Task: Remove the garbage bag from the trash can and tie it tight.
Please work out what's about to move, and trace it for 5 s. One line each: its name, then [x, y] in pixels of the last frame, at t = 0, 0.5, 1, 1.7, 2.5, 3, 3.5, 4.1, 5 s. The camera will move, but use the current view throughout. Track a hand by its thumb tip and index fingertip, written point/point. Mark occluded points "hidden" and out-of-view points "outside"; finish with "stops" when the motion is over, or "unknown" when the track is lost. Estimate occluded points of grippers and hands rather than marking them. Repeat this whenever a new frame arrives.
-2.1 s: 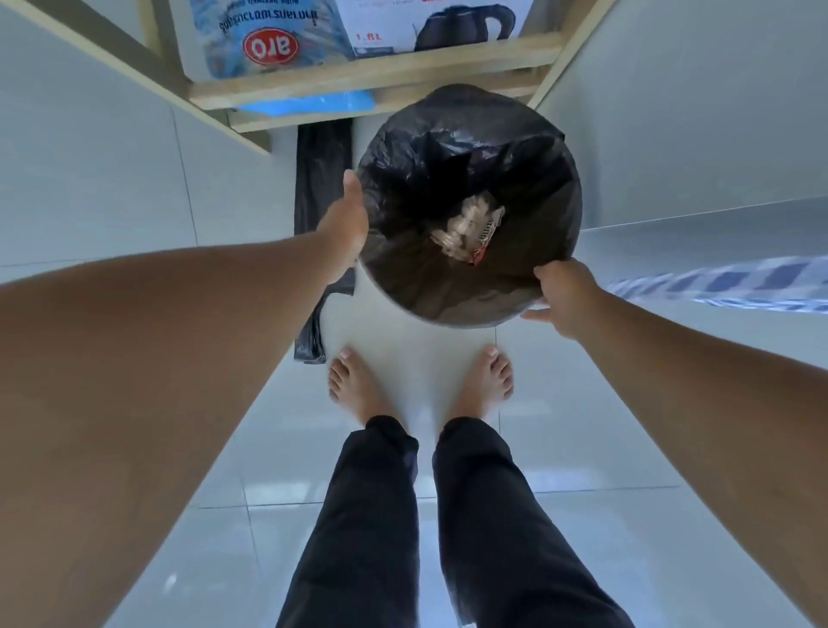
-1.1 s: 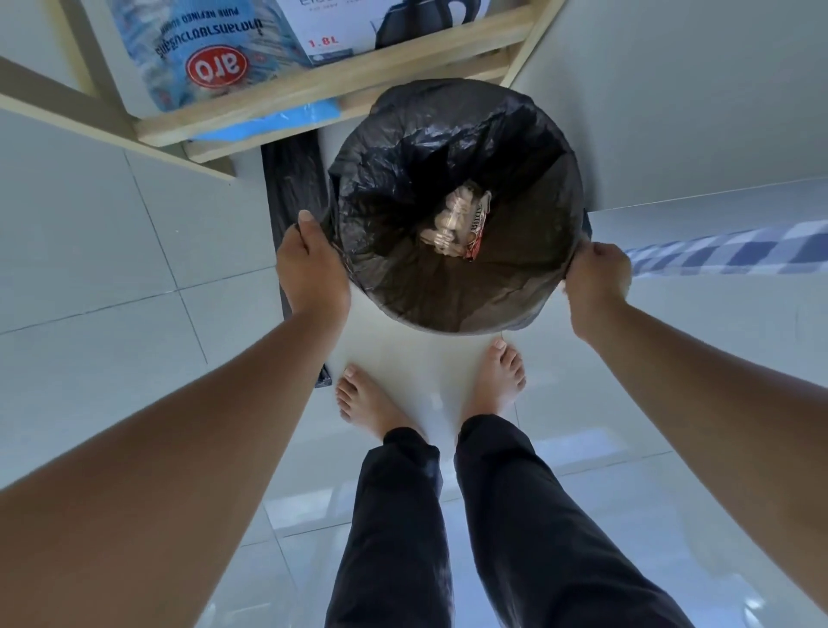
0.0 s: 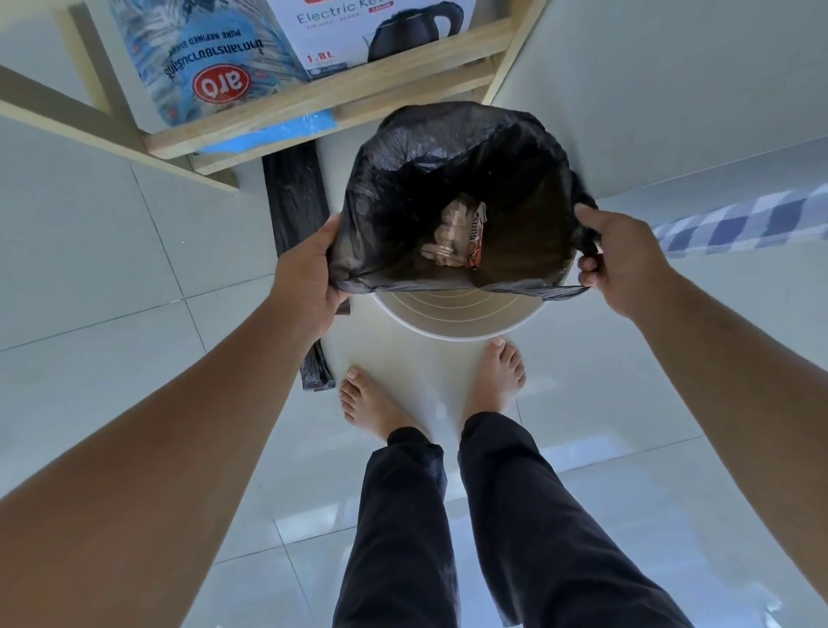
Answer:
black garbage bag with trash: [459, 205] [444, 205] [450, 218] [443, 243] [427, 284] [438, 277] [418, 261] [434, 258] [419, 261]
left hand: [350, 222]/[360, 231] [331, 209]/[334, 202] [304, 176]/[306, 208] [301, 153]/[331, 127] [412, 238]/[410, 256] [408, 254]/[404, 269] [392, 233]/[406, 248] [387, 245]/[418, 256] [269, 305]/[267, 312]
right hand: [573, 211]/[575, 227] [543, 160]/[541, 176] [562, 224]/[571, 234] [533, 146]/[508, 145] [448, 264]/[476, 224] [457, 226]/[448, 207] [439, 266]/[429, 254] [471, 265]/[450, 261] [568, 260]/[551, 272]

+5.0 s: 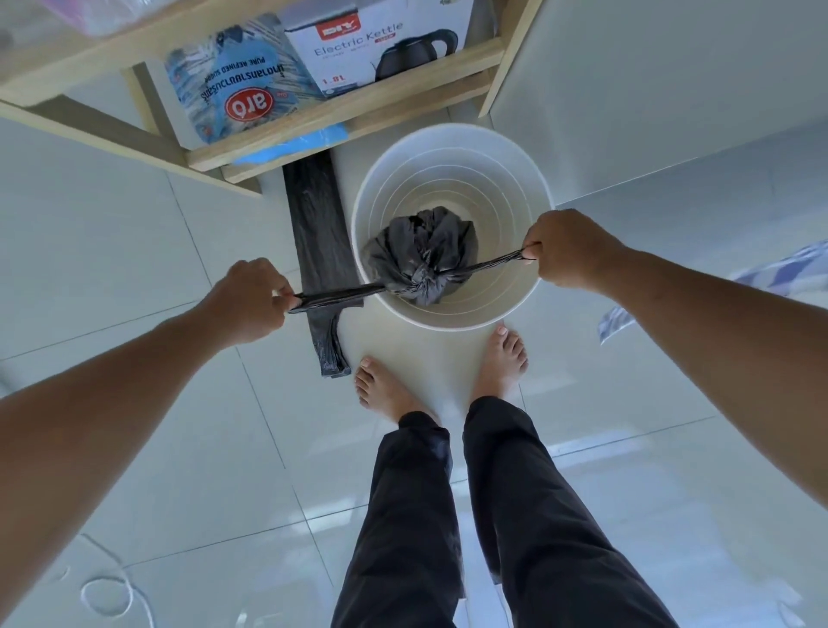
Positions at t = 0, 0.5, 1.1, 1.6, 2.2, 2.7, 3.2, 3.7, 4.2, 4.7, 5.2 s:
black garbage bag with trash: [422, 256] [421, 242] [425, 247] [414, 216] [426, 211] [444, 217] [453, 255] [445, 256] [446, 250] [461, 244] [455, 250]
left hand: [295, 296]/[292, 302] [390, 196]/[414, 202] [380, 232]/[403, 199] [390, 247]/[385, 244] [411, 174]/[384, 167] [427, 201]/[430, 189] [457, 222]/[456, 223] [438, 212]/[432, 231] [444, 248]/[439, 207] [430, 239]/[451, 235] [428, 242]/[429, 244]
right hand: [553, 252]/[539, 264] [478, 210]/[466, 228] [466, 217]/[482, 185] [449, 202]/[457, 189] [472, 190]/[478, 179] [473, 192]/[475, 178] [458, 195]/[464, 185] [448, 232]/[455, 227] [465, 245]/[456, 248] [468, 248]/[477, 217] [472, 247]/[482, 216]

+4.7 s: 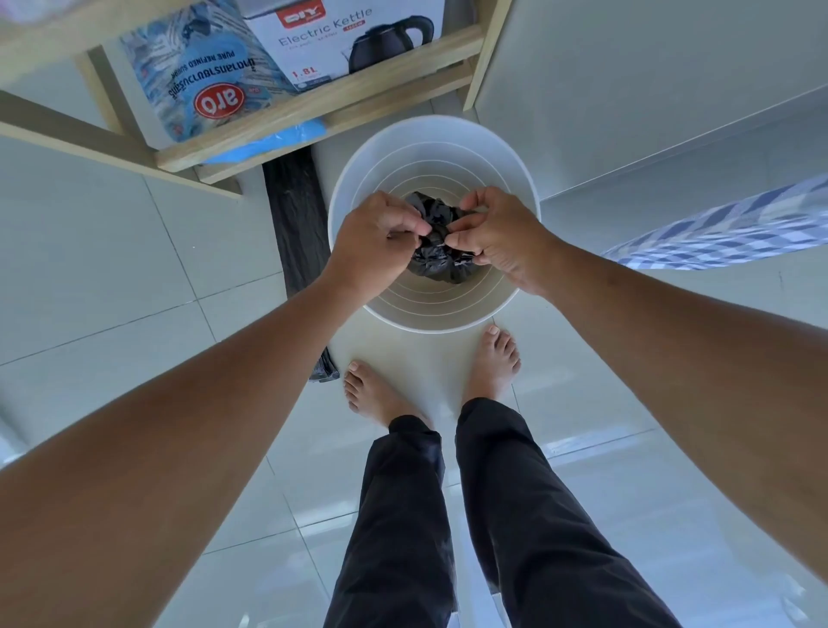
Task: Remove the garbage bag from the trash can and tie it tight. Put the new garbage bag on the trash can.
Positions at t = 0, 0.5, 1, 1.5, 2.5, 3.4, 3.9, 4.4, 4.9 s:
black garbage bag with trash: [437, 241] [432, 245] [423, 244] [506, 286] [581, 335] [569, 274] [546, 310] stops
left hand: [408, 237]/[429, 232] [406, 240]/[407, 242] [384, 212]/[387, 217] [509, 297]/[520, 273] [595, 346]/[577, 350] [563, 275]/[577, 277] [528, 298]/[521, 277] [282, 281]/[298, 292] [244, 333]/[244, 335]
right hand: [448, 246]/[457, 212] [452, 244]/[462, 211] [437, 278]/[444, 224] [559, 335]/[570, 342] [648, 362]/[645, 377] [634, 302]/[638, 266] [608, 360]/[606, 309] [424, 344]/[428, 306] [328, 328]/[329, 307]

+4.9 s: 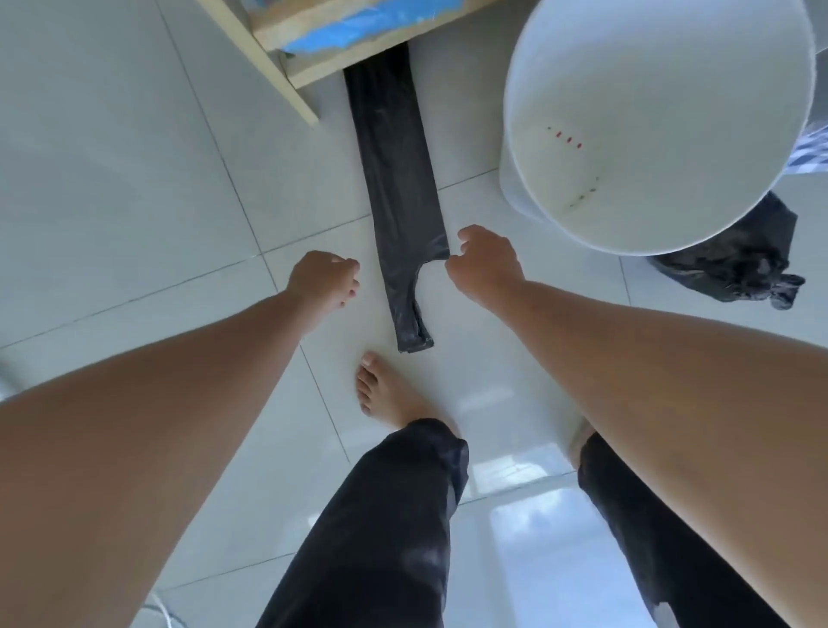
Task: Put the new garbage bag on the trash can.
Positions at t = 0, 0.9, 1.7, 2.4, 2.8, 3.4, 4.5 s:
empty black garbage bag: [399, 188] [431, 240] [554, 243] [607, 176] [655, 113] [757, 83] [812, 73]
left hand: [346, 278]/[349, 278] [428, 247]/[433, 233] [576, 61]/[528, 177] [531, 185]/[494, 148] [465, 60]/[472, 83] outside outside
right hand: [464, 264]/[457, 241] [468, 248]/[468, 255] [616, 195]/[655, 200] [763, 121]/[748, 127] outside outside outside

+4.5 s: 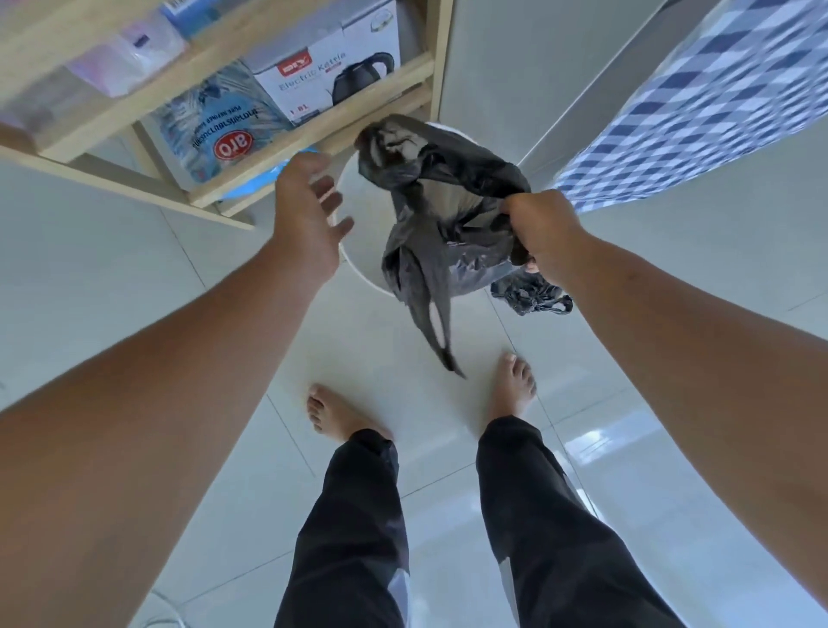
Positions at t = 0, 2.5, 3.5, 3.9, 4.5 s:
empty black garbage bag: [440, 218] [393, 235] [385, 263] [383, 269] [396, 265]
white plastic trash can: [420, 214] [420, 214] [372, 278] [371, 277] [388, 270]
left hand: [340, 159]/[336, 164] [306, 359]/[290, 360] [336, 306]/[309, 279] [344, 364]/[333, 338] [331, 351]/[333, 347]
right hand: [507, 210]/[505, 217] [482, 237]/[486, 249] [479, 281]/[477, 273] [451, 332]/[442, 304] [463, 348]/[465, 352]

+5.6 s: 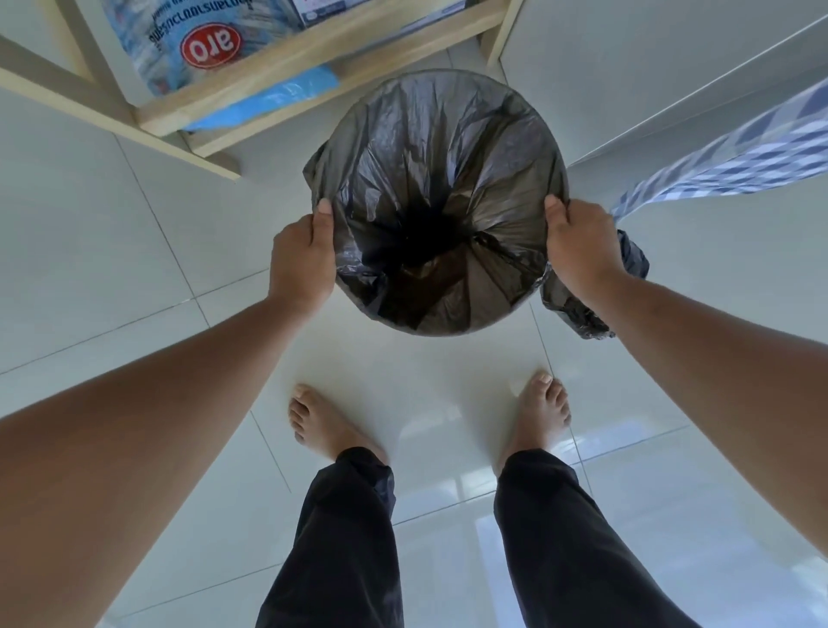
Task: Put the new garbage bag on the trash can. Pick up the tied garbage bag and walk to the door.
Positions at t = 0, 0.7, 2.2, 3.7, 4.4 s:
black garbage bag with trash: [595, 291] [595, 291] [659, 297] hidden hidden
empty black garbage bag: [440, 205] [451, 149] [451, 149] hidden hidden
white plastic trash can: [440, 207] [451, 152] [451, 152] hidden hidden
left hand: [319, 200]/[323, 253] [406, 209]/[406, 161] [588, 307]/[578, 311] unknown
right hand: [556, 195]/[554, 232] [589, 227]/[584, 219] [667, 337]/[651, 339] unknown

